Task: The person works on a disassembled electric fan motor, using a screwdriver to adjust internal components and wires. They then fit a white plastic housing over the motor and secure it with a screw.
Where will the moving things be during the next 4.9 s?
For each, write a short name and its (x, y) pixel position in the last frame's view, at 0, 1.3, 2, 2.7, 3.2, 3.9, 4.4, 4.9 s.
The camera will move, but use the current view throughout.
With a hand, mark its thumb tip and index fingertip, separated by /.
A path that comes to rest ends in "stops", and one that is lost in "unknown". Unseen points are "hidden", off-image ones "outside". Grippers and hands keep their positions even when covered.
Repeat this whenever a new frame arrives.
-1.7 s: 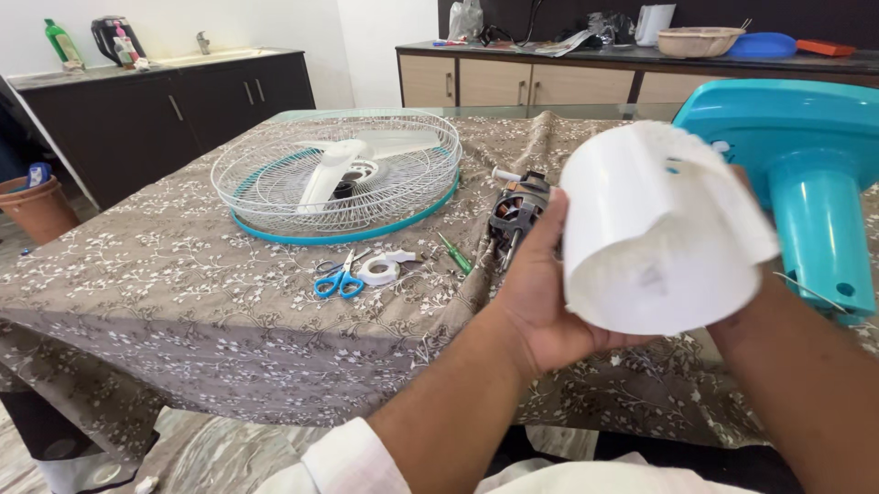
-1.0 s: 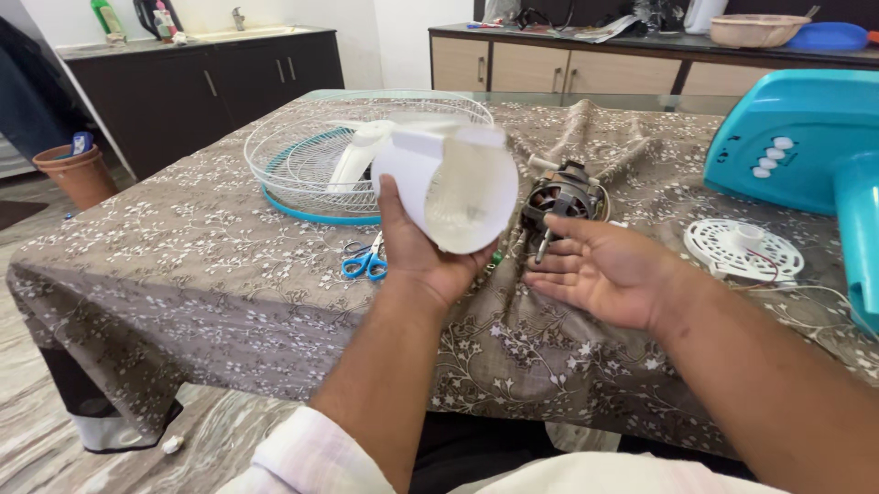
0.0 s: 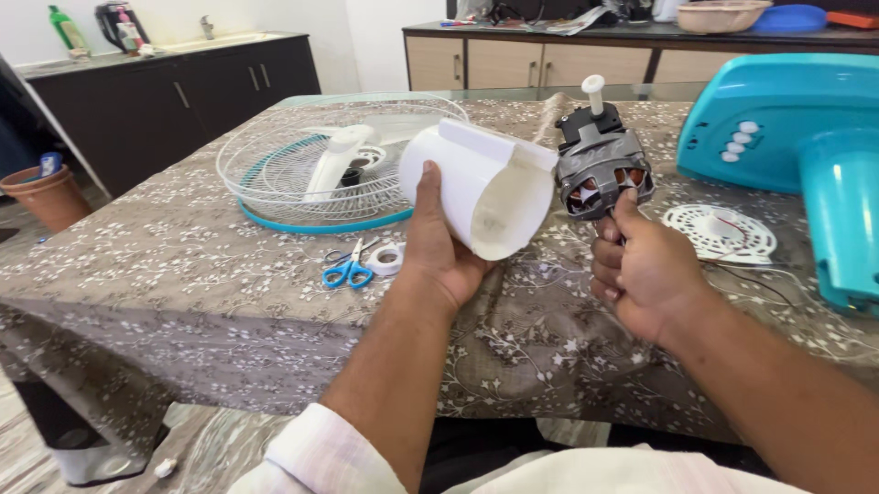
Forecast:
white plastic motor housing: (478, 187) (540, 164) (541, 168) (543, 171) (542, 172) (531, 170) (541, 164) (584, 165)
fan motor with bracket and wires: (602, 167) (625, 215) (615, 229) (615, 229) (615, 228) (633, 193) (623, 198) (633, 204)
left hand: (426, 164)/(470, 171) (541, 161)/(517, 174) (546, 162)/(504, 182) (543, 162)/(508, 188) (538, 161)/(510, 189) (520, 158)/(530, 181) (521, 155)/(559, 177) (545, 160)/(591, 184)
right hand: (629, 189)/(611, 235) (609, 236)/(593, 264) (625, 241)/(659, 268) (637, 261)/(675, 201) (628, 232)/(608, 274) (638, 226)/(646, 261) (662, 212)/(646, 275) (653, 206)/(650, 267)

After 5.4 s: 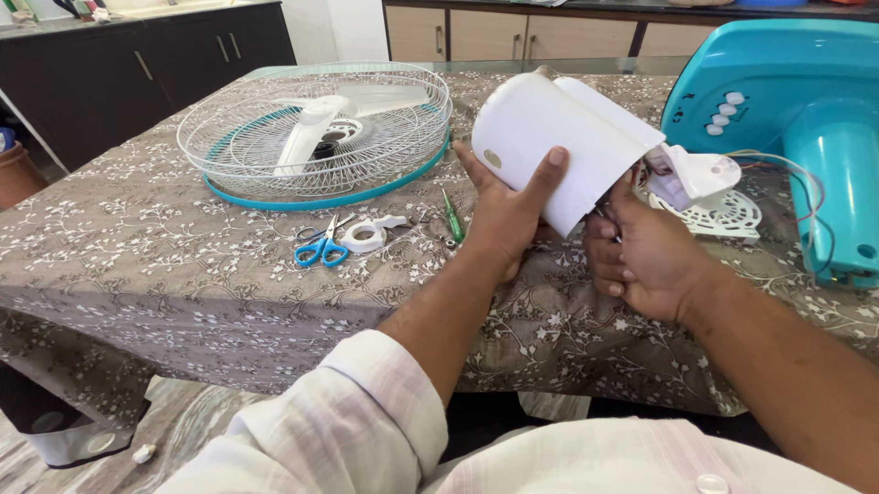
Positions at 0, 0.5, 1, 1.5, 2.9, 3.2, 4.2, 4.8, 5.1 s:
white plastic motor housing: (560, 147) (556, 158) (553, 150) (536, 151) (592, 152) (593, 143) (561, 160) (568, 151) (567, 154)
fan motor with bracket and wires: (613, 189) (611, 199) (608, 193) (592, 197) (619, 188) (618, 179) (596, 183) stops
left hand: (557, 157)/(453, 163) (561, 149)/(466, 148) (542, 142)/(453, 142) (525, 143)/(440, 141) (557, 155)/(551, 177) (547, 174)/(559, 186) (562, 170)/(534, 140) (561, 175)/(544, 137) (580, 180)/(552, 141)
right hand: (626, 168)/(612, 235) (626, 167)/(626, 232) (609, 177)/(610, 238) (586, 187)/(593, 249) (611, 177)/(597, 228) (600, 196)/(606, 225) (576, 237)/(596, 242) (579, 238)/(610, 234) (578, 246)/(586, 245)

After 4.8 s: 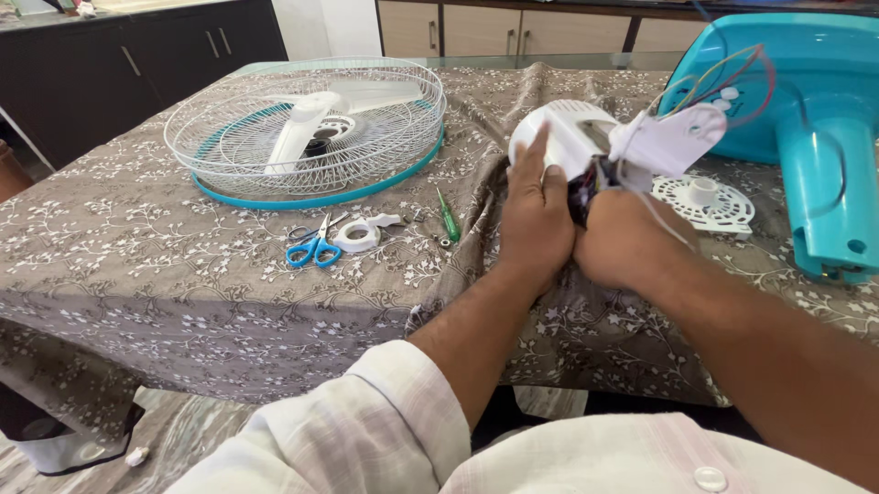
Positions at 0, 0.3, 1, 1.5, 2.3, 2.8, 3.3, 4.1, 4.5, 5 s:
left hand: (560, 172)/(543, 133) (580, 177)/(551, 138) (566, 188)/(556, 143) (556, 194)/(549, 144) (558, 192)/(551, 146) (557, 191)/(550, 146) (555, 190)/(548, 143) (554, 192)/(549, 146) (562, 190)/(551, 145) (590, 178)/(551, 147)
right hand: (578, 236)/(609, 232) (578, 244)/(586, 242) (581, 230)/(590, 237) (637, 235)/(648, 249) (610, 153)/(643, 102) (634, 120)/(650, 75) (611, 73)/(622, 87) (613, 94)/(608, 90) (630, 137)/(614, 148) (709, 117)/(710, 141)

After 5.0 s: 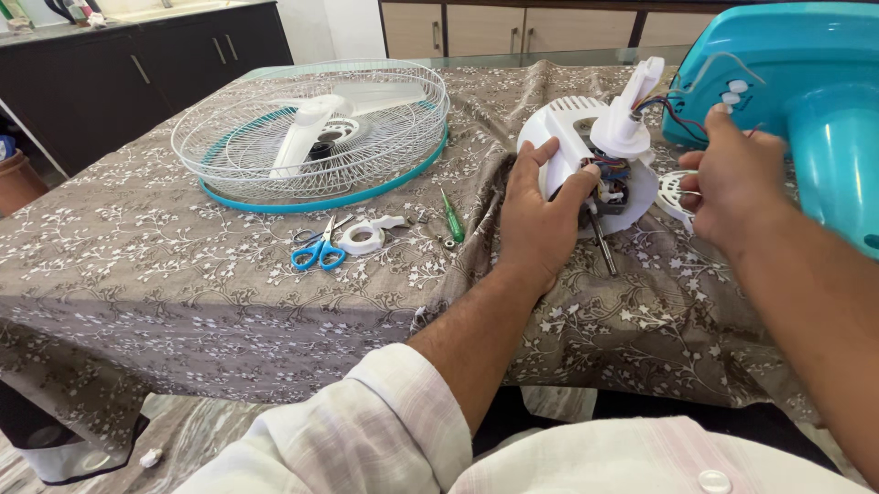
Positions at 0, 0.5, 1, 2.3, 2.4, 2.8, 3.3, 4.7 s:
round white slotted cover plate: (676, 196) (676, 196) (676, 196) (787, 133) (818, 137) (766, 196) (718, 243) (666, 245)
left hand: (591, 174)/(552, 143) (597, 178)/(551, 144) (595, 177)/(549, 145) (585, 166)/(550, 134) (591, 162)/(558, 130) (698, 195)/(659, 157) (625, 209)/(647, 194) (584, 158)/(589, 172)
right hand: (713, 109)/(714, 134) (788, 126)/(839, 67) (864, 104)/(855, 92) (864, 108)/(763, 99) (876, 106)/(766, 102) (801, 156)/(702, 156) (778, 200)/(701, 150) (689, 252)/(652, 210)

